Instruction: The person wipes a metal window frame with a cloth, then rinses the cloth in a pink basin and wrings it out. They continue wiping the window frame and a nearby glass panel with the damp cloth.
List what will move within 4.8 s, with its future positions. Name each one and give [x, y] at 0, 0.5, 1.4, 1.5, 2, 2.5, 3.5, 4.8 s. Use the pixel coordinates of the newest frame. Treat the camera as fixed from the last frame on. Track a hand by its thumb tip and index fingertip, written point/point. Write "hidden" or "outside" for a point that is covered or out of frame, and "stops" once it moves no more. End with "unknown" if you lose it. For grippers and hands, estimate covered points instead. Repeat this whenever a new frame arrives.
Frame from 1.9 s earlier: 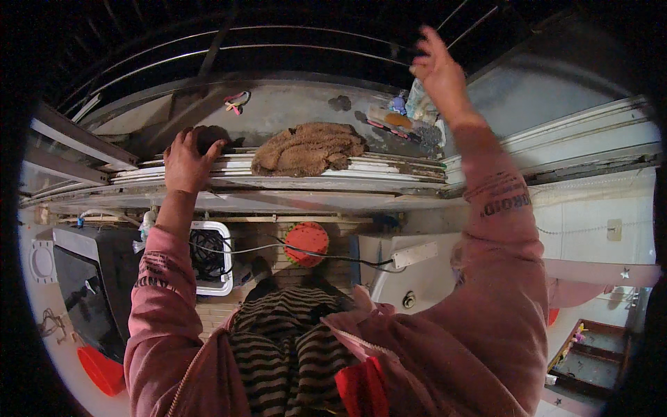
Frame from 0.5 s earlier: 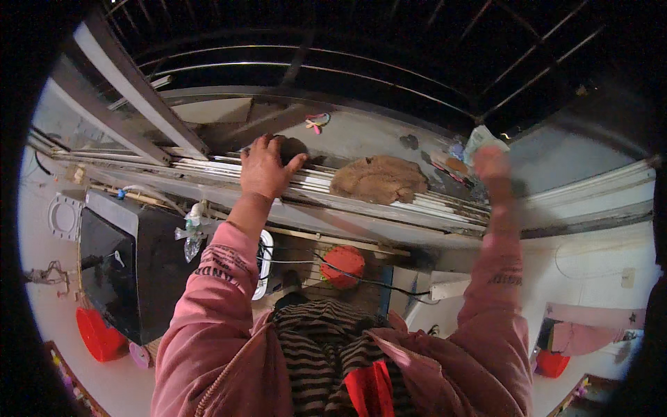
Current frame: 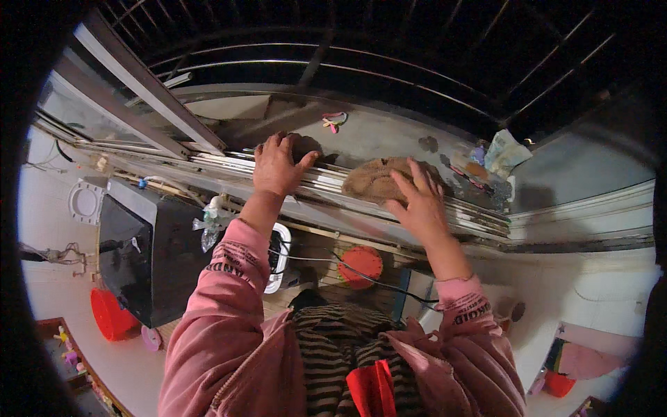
brown cloth: [384, 179] [386, 179] [447, 206] [451, 205] [430, 189] stops
black-handled screwdriver: [477, 182] [477, 182] [479, 183] [476, 181] [477, 183] [487, 202] [504, 237] [482, 220]
pink and black toothbrush: [465, 175] [465, 175] [468, 179] [466, 178] [433, 164] [432, 150] [417, 150] [417, 150]
left hand: [311, 154]/[292, 134] [307, 154]/[290, 136] [457, 175]/[459, 170] [455, 173]/[457, 166] [421, 164]/[413, 149] [426, 160]/[429, 147] [452, 207]/[451, 199] [472, 214]/[470, 206]
right hand: [391, 196]/[396, 173] [392, 194]/[391, 187] [421, 222]/[423, 212] [421, 221]/[422, 214] [473, 191]/[470, 185] [475, 184]/[474, 181] [498, 247]/[503, 235] [480, 231]/[481, 220]

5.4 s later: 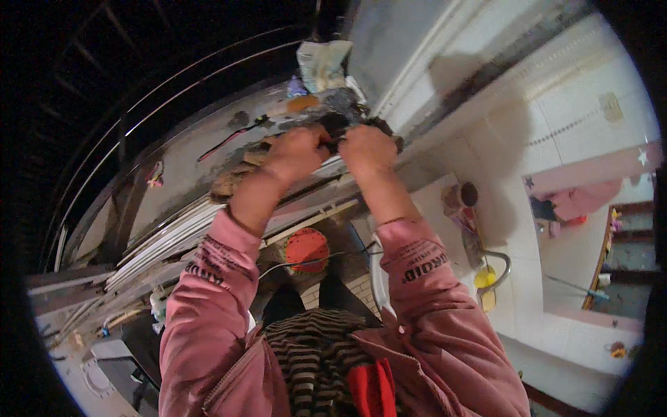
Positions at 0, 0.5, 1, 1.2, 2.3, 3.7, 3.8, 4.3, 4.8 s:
black-handled screwdriver: [336, 143] [332, 143] [334, 139] [330, 136] hidden [384, 147] [383, 141] [374, 135] [334, 142]
left hand: [323, 151]/[323, 141] [321, 150]/[323, 141] [321, 148]/[323, 140] [315, 146]/[318, 138] [143, 138]/[144, 130] [296, 172]/[294, 166] [295, 172]/[293, 166] [306, 177]/[308, 160] [320, 166]/[326, 152]
right hand: [345, 143]/[352, 144] [343, 145]/[343, 144] [341, 135]/[344, 132] [341, 128]/[342, 127] [259, 69]/[271, 58] [380, 152]/[385, 138] [382, 146]/[386, 133] [374, 135]/[375, 133] [338, 135]/[342, 133]

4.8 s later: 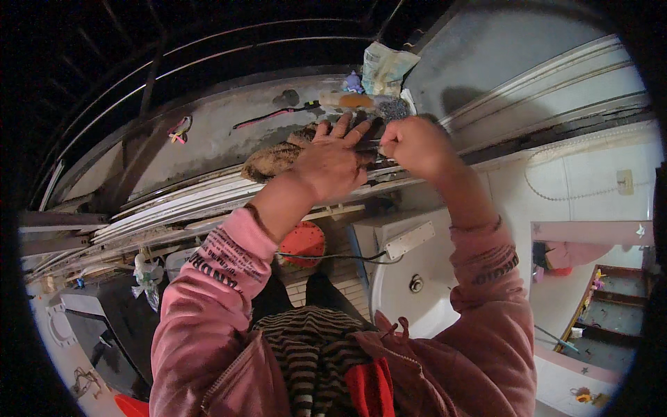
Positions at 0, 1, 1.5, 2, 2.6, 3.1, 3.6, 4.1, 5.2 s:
black-handled screwdriver: [381, 149] [396, 143] [410, 144] [415, 144] [405, 155] [430, 146] [402, 132] hidden hidden
left hand: [362, 169]/[369, 157] [359, 178]/[369, 169] [369, 163]/[385, 160] [373, 166]/[381, 167] [364, 160]/[383, 153] [376, 156]/[377, 149] [264, 48]/[270, 47] [235, 79]/[237, 70] [213, 84]/[214, 77]
right hand: [388, 144]/[392, 142] [398, 143]/[402, 141] [415, 144]/[419, 141] [421, 146]/[425, 145] [406, 157]/[410, 154] [422, 147]/[424, 144] [402, 136]/[403, 130] [409, 144]/[409, 139] [414, 158]/[414, 153]

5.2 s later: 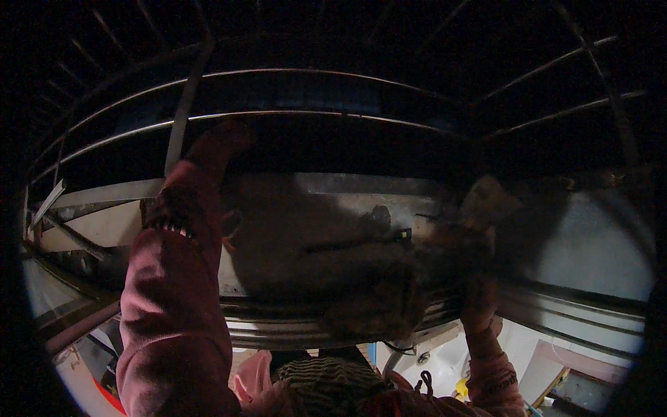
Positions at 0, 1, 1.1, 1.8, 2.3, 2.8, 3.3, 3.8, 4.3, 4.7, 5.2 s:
brown cloth: [377, 305] [377, 305] [377, 305] [396, 309] [387, 282] [360, 265] [332, 294] [336, 290] stops
black-handled screwdriver: hidden hidden hidden [469, 260] [481, 298] [469, 293] [475, 298] [480, 302] [473, 295] [483, 302] [465, 296]
left hand: [266, 132]/[267, 116] [316, 140]/[319, 119] [309, 140]/[312, 119] [386, 309]/[410, 274] [375, 290]/[381, 278] [353, 280]/[353, 269] [392, 324]/[407, 308] [423, 311]/[423, 290] [432, 314]/[434, 296] [429, 312]/[435, 293] [429, 317]/[430, 303]
right hand: [471, 283]/[472, 277] [467, 283]/[469, 278] [468, 283]/[470, 279] [467, 268]/[474, 255] [482, 305]/[484, 296] [469, 295]/[471, 290] [473, 300]/[473, 296] [485, 305]/[487, 301] [477, 298]/[477, 292] [486, 304]/[485, 298] [474, 299]/[468, 294]

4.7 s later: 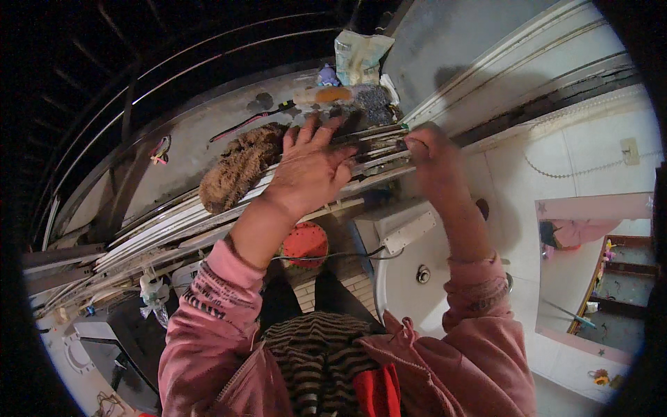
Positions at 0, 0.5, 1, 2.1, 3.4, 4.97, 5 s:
brown cloth: [240, 168] [240, 168] [240, 168] [240, 168] [256, 152] [258, 164] [257, 163]
black-handled screwdriver: [406, 144] [392, 152] [404, 145] [401, 142] [381, 184] [427, 248] [424, 251]
left hand: [343, 167]/[348, 152] [349, 176]/[350, 166] [342, 170]/[341, 151] [336, 164]/[338, 154] [249, 174]/[245, 151] [244, 160]/[237, 140] [244, 160]/[234, 137]
right hand: [410, 144]/[409, 141] [404, 152]/[394, 149] [407, 143]/[408, 143] [404, 143]/[404, 139] [396, 196]/[393, 182] [423, 251]/[425, 244] [421, 253]/[423, 246]

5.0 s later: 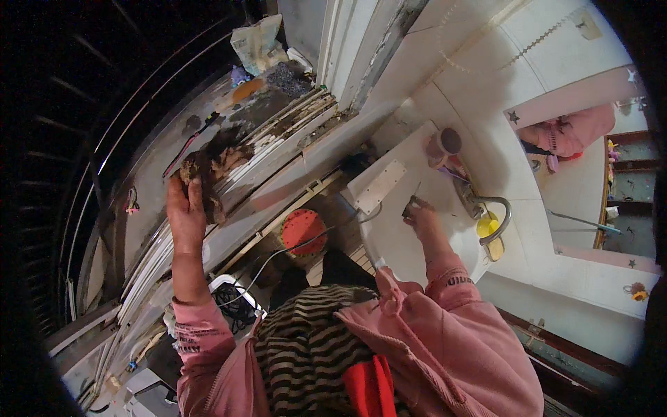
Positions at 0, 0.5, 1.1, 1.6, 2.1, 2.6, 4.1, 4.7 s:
brown cloth: [206, 177] [207, 173] [205, 181] [240, 148] [275, 125] [264, 131] [279, 115] [284, 104]
black-handled screwdriver: [413, 200] [403, 218] hidden hidden [399, 228] stops
left hand: [193, 180]/[181, 164] [191, 178]/[181, 164] [191, 175]/[189, 164] [214, 169]/[210, 167] [252, 164]/[253, 140] [190, 179]/[184, 156] [194, 186]/[186, 177] [194, 186]/[189, 182]
right hand: [409, 203]/[409, 196] [399, 219]/[402, 216] [367, 204]/[365, 192] [290, 139]/[279, 120] [307, 121]/[309, 111] [271, 139]/[295, 123] [287, 128]/[302, 113] [304, 108]/[296, 93]

